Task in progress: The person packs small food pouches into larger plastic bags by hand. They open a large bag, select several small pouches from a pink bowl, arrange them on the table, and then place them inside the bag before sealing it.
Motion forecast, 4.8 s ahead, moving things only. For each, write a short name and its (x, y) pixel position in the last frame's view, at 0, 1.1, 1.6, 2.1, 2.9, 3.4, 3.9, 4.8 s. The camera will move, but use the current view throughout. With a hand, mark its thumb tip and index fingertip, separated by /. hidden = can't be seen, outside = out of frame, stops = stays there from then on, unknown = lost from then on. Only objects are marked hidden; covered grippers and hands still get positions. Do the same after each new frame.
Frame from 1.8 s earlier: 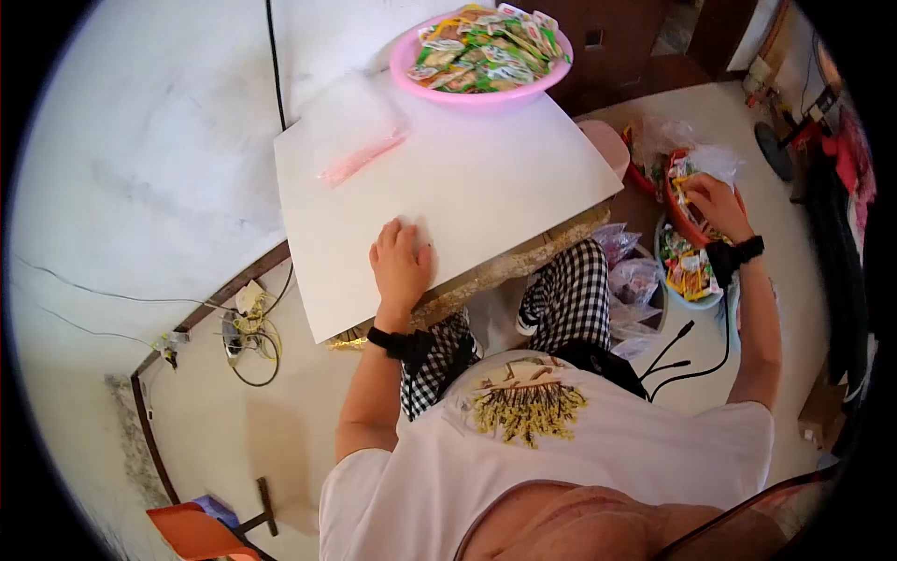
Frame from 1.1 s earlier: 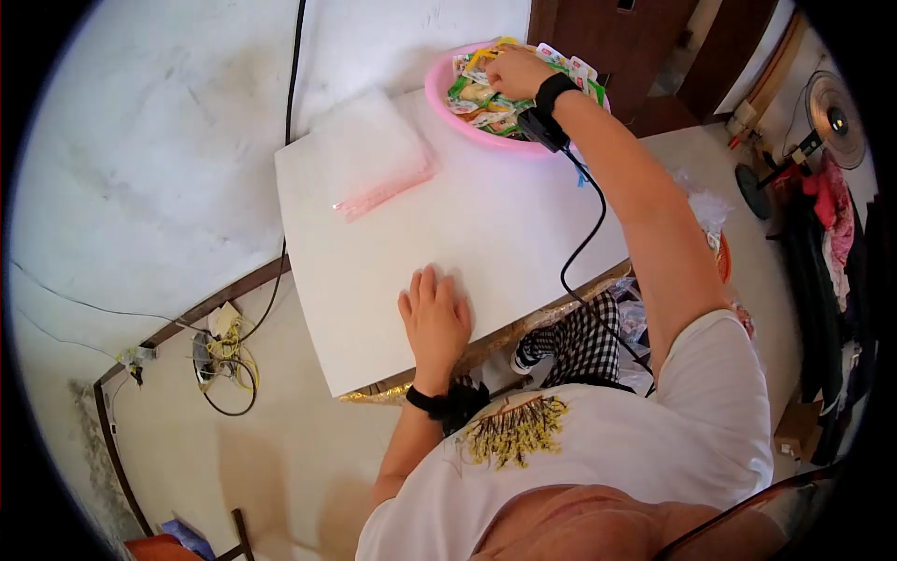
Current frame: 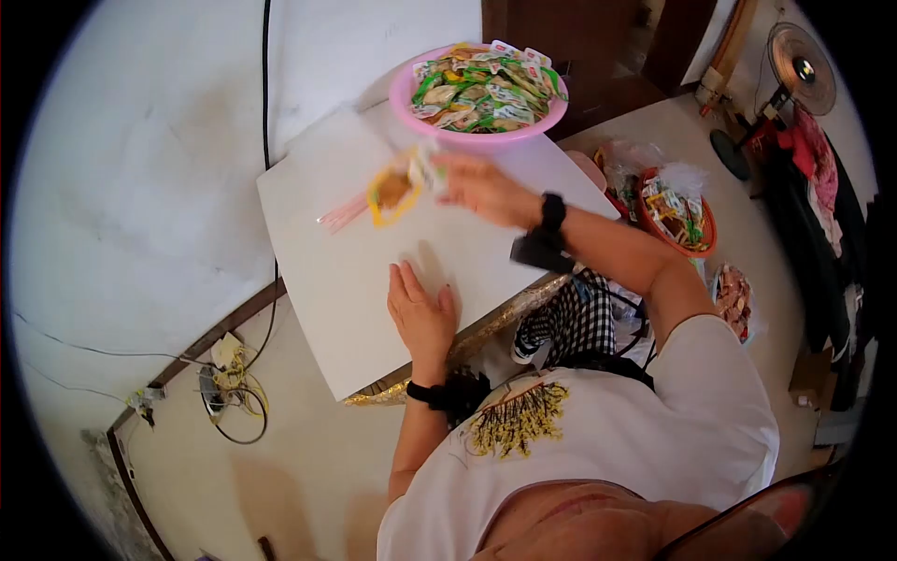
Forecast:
yellow snack pouch: (404, 184) (384, 252) stops
yellow snack pouch: hidden hidden (455, 53) (448, 41) (410, 239) stops
green snack pouch: hidden hidden hidden hidden hidden (518, 72) (502, 57) (456, 144)
left hand: (442, 289)/(408, 263) (452, 288)/(430, 268) (452, 287)/(429, 266) (451, 289)/(429, 266) (467, 293)/(443, 264) stops
right hand: (446, 189)/(430, 177) (487, 93)/(489, 93) (476, 63)/(467, 59) (457, 38)/(445, 33) (458, 225)/(445, 216) (524, 88)/(522, 87) (512, 50)/(506, 55) (475, 128)/(460, 127)

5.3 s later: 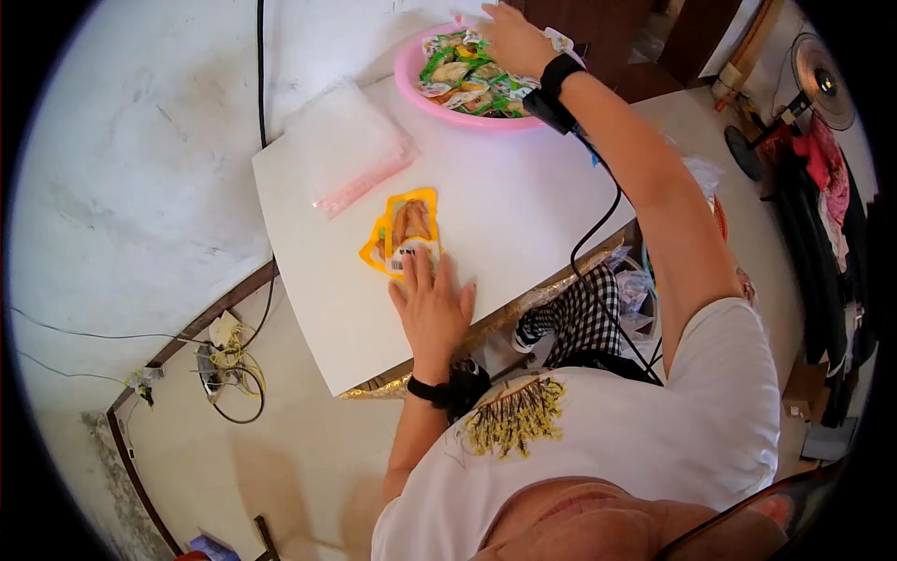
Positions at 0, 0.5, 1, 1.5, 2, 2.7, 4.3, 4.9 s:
yellow snack pouch: hidden (447, 69) (462, 98) (461, 216) stops
right hand: (486, 38)/(479, 29) (466, 56)/(463, 52) (501, 92)/(482, 83) (497, 250)/(477, 237) (569, 118)/(570, 117) (487, 100)/(503, 105) unknown

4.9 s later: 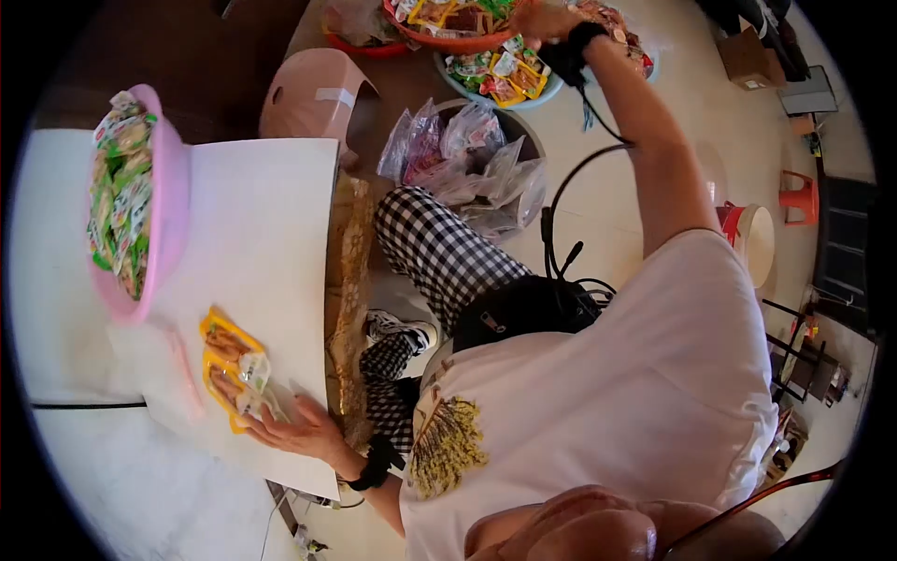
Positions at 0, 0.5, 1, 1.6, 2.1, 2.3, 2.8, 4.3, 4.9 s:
yellow snack pouch: (237, 348) (237, 348) (237, 348) (237, 348) (237, 348) (237, 348) (229, 349) (241, 389) (241, 389)
yellow snack pouch with green label: (516, 76) (516, 76) (512, 71) (402, 104) (286, 454) (274, 439) (236, 450) (258, 454) (258, 454)
clear zip bag: (157, 367) (157, 367) (157, 367) (157, 367) (157, 367) (157, 367) (157, 367) (159, 402) (245, 361)
left hand: (293, 397)/(259, 406) (287, 399)/(261, 396) (286, 396)/(262, 393) (306, 416)/(270, 422) (307, 466)/(296, 452) (284, 466)/(283, 461) (275, 448)/(241, 451) (310, 444)/(269, 450) outside
right hand: (524, 43)/(516, 43) (512, 116)/(508, 111) (513, 102)/(511, 93) (416, 43)/(399, 35) (287, 442)/(273, 429) (320, 451)/(305, 442) (271, 385)/(236, 378) (153, 400)/(153, 390) (301, 360)/(308, 351)

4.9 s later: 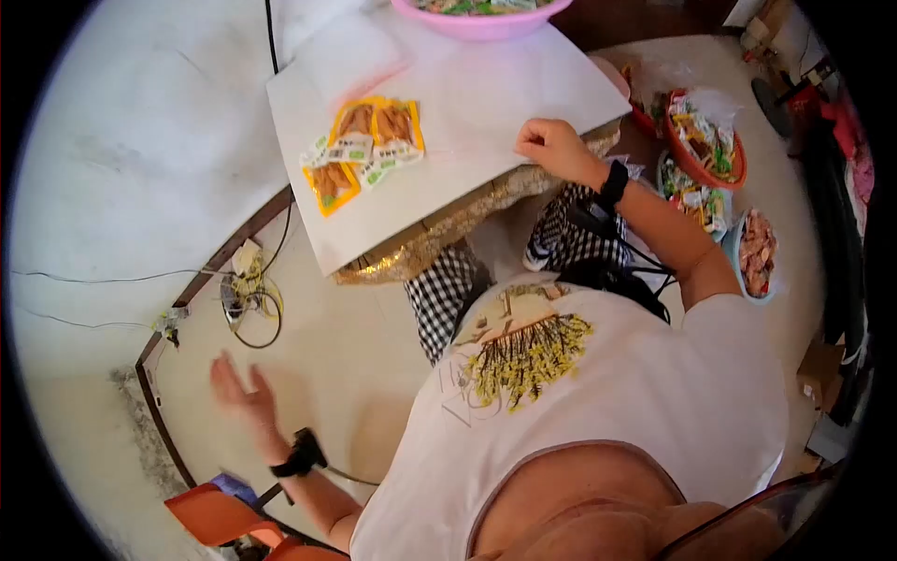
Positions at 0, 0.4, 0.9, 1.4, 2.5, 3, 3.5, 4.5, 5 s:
yellow snack pouch: (353, 130) (353, 130) (353, 130) (353, 130) (429, 192) (459, 171) (471, 142) (491, 111) (468, 120)
clear zip bag: (474, 109) (484, 105) (474, 103) (457, 112) (485, 101) (490, 98) (491, 110) (506, 102) (475, 112)
left hand: (246, 369)/(220, 351) (143, 266)/(134, 248) (493, 178)/(492, 156) (472, 185)/(463, 171) (410, 189)/(414, 181) (440, 166)/(444, 168) (455, 166)/(450, 150) (471, 137)/(475, 131) (480, 162)/(474, 158)
right hand: (518, 145)/(527, 148) (506, 143)/(512, 152) (499, 137)/(500, 131) (501, 151)/(499, 143) (497, 147)/(499, 145) (506, 142)/(502, 136) (501, 162)/(496, 155) (511, 161)/(508, 159) (518, 163)/(514, 158)

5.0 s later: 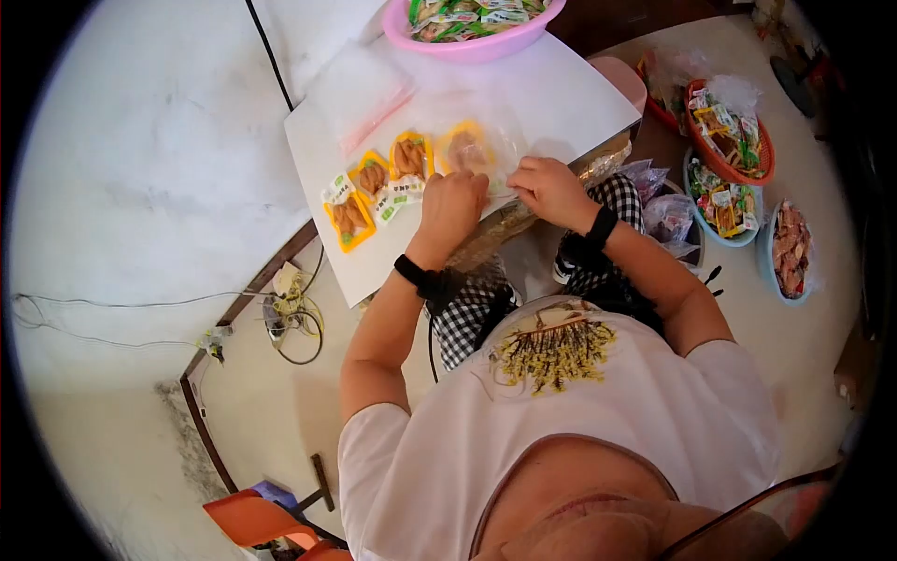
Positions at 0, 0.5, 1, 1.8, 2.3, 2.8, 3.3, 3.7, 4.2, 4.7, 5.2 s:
yellow snack pouch: (467, 153) (470, 124) (465, 118) (465, 118) (469, 106) (470, 107) stops
yellow snack pouch: (409, 164) (409, 164) (415, 158) (455, 233) (496, 146) (511, 116) stops
yellow snack pouch with green label: (346, 213) (346, 213) (346, 213) (346, 213) (346, 213) (346, 213) (346, 213) (343, 210) (354, 222) (358, 234) (384, 245)
clear zip bag: (474, 143) (478, 129) (476, 136) (475, 138) (484, 126) (497, 121) (483, 132) (479, 138) (481, 139) (483, 140) (482, 130)
left hand: (483, 194)/(477, 191) (477, 158)/(478, 156) (420, 177)/(397, 157) (450, 247)/(453, 222) (491, 164)/(489, 139) (507, 143)/(512, 124) (471, 205)/(478, 188) (360, 225)/(331, 229) (356, 216)/(334, 206) (362, 261)/(341, 239) (382, 260)/(383, 239)

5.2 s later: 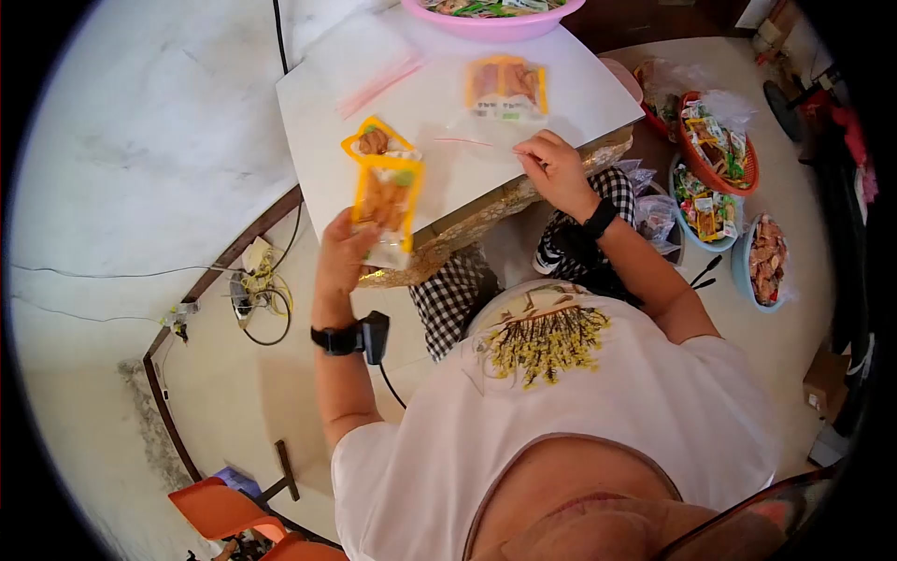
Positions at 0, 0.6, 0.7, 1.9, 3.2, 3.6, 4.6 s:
yellow snack pouch: (376, 143) (376, 143) (376, 143) (389, 142) (532, 97) (533, 90) (526, 94)
yellow snack pouch with green label: (385, 209) (488, 84) (483, 83) (483, 82) (499, 75) (495, 79) (479, 93)
clear zip bag: (499, 102) (501, 94) (500, 94) (497, 106) (525, 99) (518, 105) (502, 102)
left hand: (380, 225)/(381, 204) (484, 108)/(473, 96) (481, 112)/(469, 97) (385, 162)/(350, 143) (518, 113)/(514, 96) (515, 131)/(509, 112) (443, 136)/(439, 133)
right hand: (523, 155)/(520, 150) (521, 160)/(511, 149) (519, 162)/(510, 151) (524, 166)/(520, 161) (535, 164)/(530, 156) (535, 171)/(532, 162) (555, 128)/(558, 121)

